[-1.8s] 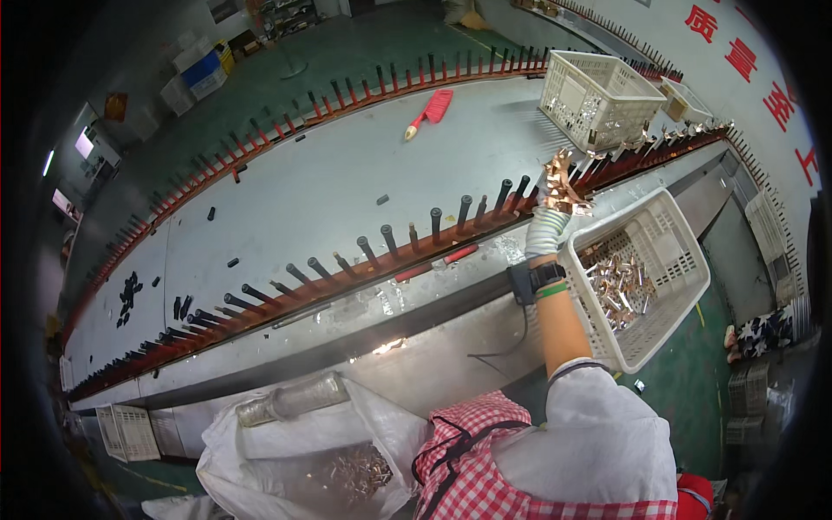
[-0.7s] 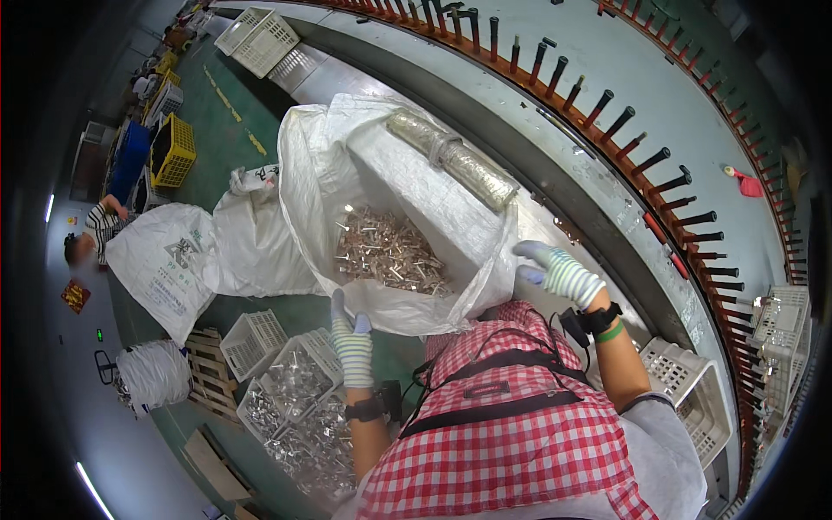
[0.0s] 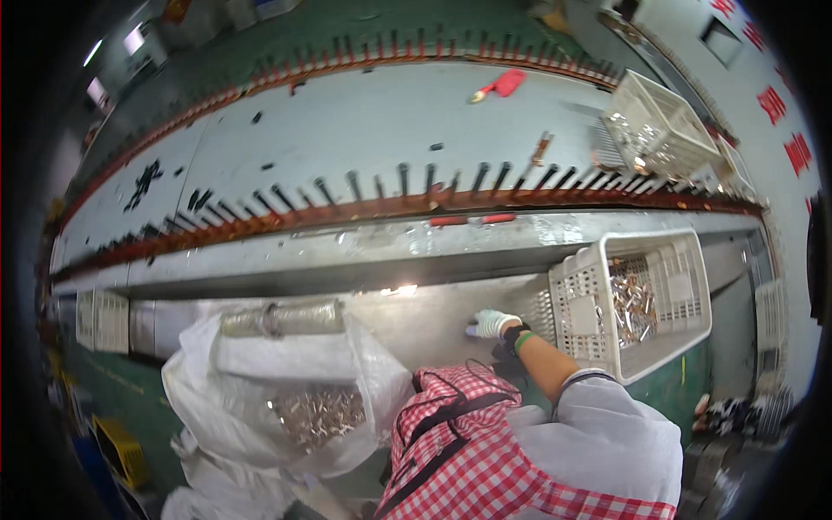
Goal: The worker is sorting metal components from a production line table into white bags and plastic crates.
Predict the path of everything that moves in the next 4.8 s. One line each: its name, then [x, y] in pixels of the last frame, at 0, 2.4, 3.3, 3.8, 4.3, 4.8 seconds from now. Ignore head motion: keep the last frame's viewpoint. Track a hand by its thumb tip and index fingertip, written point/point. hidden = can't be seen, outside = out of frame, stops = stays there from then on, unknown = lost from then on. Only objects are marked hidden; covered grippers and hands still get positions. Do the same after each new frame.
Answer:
left hand: [306, 473]/[284, 468] [335, 492]/[310, 486] [339, 483]/[309, 481] [317, 476]/[284, 474] [467, 248]/[447, 219] [479, 178]/[469, 171]
right hand: [471, 330]/[476, 318] [384, 355]/[361, 348] [507, 354]/[523, 320] [507, 346]/[520, 321] [615, 245]/[612, 237] [618, 265]/[613, 259]

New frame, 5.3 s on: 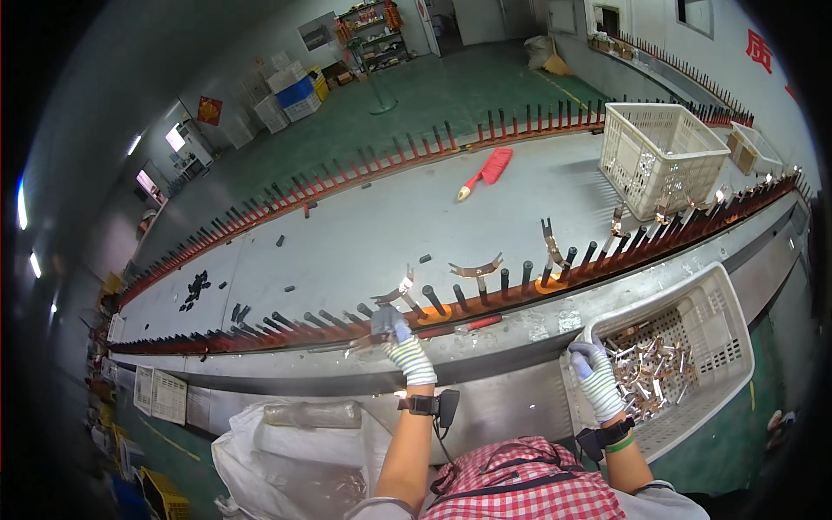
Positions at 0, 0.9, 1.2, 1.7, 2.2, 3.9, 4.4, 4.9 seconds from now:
bunch of copper-coloured metal clips: [370, 341] [383, 295] [396, 292] [467, 299] [395, 294] [329, 465] hidden hidden
bunch of copper-coloured metal clips: hidden hidden hidden hidden hidden [608, 217] [310, 463] hidden
left hand: [396, 316]/[390, 315] [409, 291]/[400, 286] [418, 306]/[408, 296] [479, 317]/[467, 304] [410, 306]/[400, 291] [333, 463]/[332, 460] [366, 508]/[354, 497] outside/[325, 506]
right hand: [575, 358]/[572, 351] [580, 357]/[578, 349] [562, 362]/[562, 352] [571, 358]/[571, 350] [489, 278]/[491, 261] [575, 232]/[574, 205] [352, 476]/[341, 464] [469, 416]/[473, 416]

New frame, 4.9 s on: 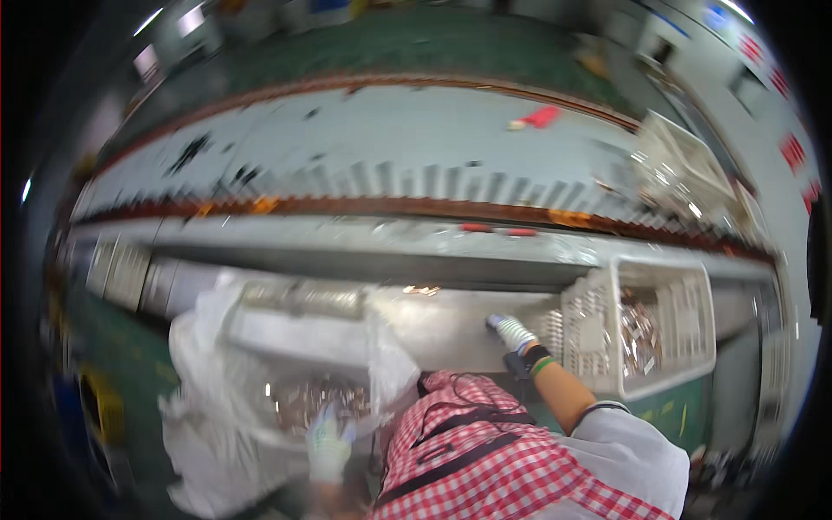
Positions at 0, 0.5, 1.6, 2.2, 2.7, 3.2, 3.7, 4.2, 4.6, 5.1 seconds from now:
bunch of copper-coloured metal clips: hidden hidden [513, 162] [550, 202] [574, 185] [559, 193] [585, 215] [583, 218] [620, 193] [328, 338]
left hand: [353, 421]/[336, 402] [368, 394]/[360, 366] [533, 183]/[530, 177] [559, 204]/[552, 192] [586, 201]/[583, 194] [565, 200]/[562, 190] [588, 216]/[585, 204] [579, 240]/[588, 246] [605, 212]/[615, 206] [353, 315]/[344, 313]
right hand: [492, 321]/[489, 324] [534, 317]/[539, 312] [621, 269]/[627, 261] [621, 268]/[628, 263] [631, 273]/[638, 269] [627, 263]/[634, 257] [635, 268]/[641, 264] [636, 267]/[643, 262] [629, 264]/[636, 259] [620, 261]/[624, 255]

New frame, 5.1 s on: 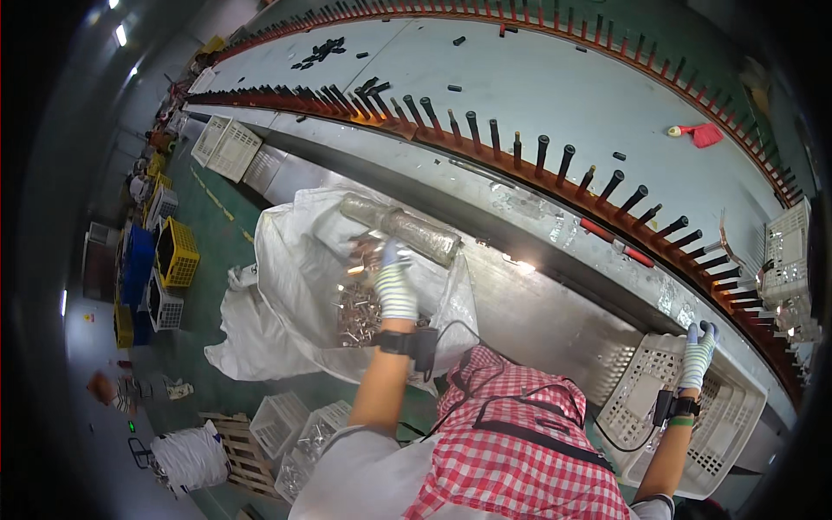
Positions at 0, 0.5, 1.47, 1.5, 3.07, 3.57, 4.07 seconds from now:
bunch of copper-coloured metal clips: hidden hidden [670, 208] [666, 207] [700, 240] [711, 230] [735, 251]
left hand: [396, 249]/[392, 243] [606, 244]/[607, 227] [671, 225]/[676, 213] [673, 225]/[676, 212] [692, 233]/[695, 216] [711, 227]/[715, 215] [747, 248]/[747, 244]
right hand: [694, 327]/[702, 323] [694, 333]/[704, 329] [698, 337]/[705, 338] [698, 339]/[705, 341] [704, 335]/[712, 333] [704, 337]/[713, 336] [705, 342]/[714, 341]

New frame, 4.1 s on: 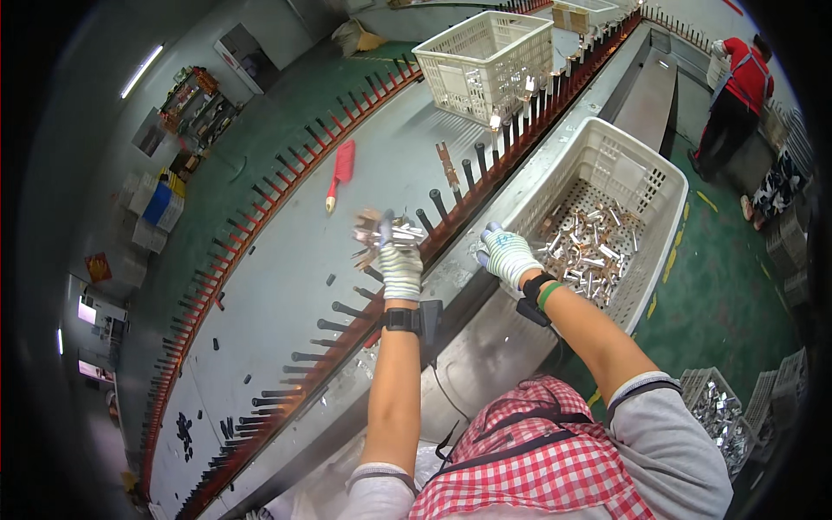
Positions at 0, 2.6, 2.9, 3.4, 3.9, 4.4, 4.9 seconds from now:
bunch of copper-coloured metal clips: hidden [373, 289] [376, 268] [385, 274] [404, 254] [356, 254] [351, 507]
left hand: [383, 221]/[385, 214] [388, 291]/[377, 284] [390, 273]/[381, 264] [393, 266]/[384, 263] [413, 252]/[402, 241] [396, 279]/[391, 275] [342, 494]/[350, 492]
right hand: [484, 256]/[488, 240] [477, 253]/[482, 241] [488, 251]/[494, 241] [487, 247]/[492, 236] [494, 241]/[499, 229] [493, 246]/[496, 236] [486, 243]/[487, 234]

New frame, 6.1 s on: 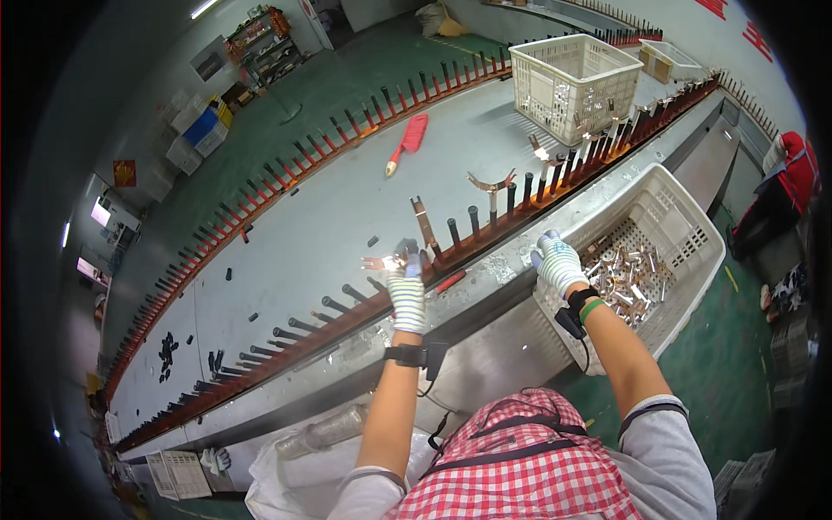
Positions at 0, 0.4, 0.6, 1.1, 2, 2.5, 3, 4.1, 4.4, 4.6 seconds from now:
bunch of copper-coloured metal clips: [385, 263] [384, 236] [416, 241] [417, 221] [437, 212] [389, 257] [346, 507] hidden hidden hidden
left hand: [417, 253]/[412, 245] [406, 239]/[401, 231] [436, 245]/[429, 234] [432, 230]/[425, 222] [436, 235]/[448, 220] [424, 278]/[416, 265] [334, 489]/[345, 486] [437, 237]/[427, 230] [430, 235]/[417, 231] [444, 227]/[434, 220]

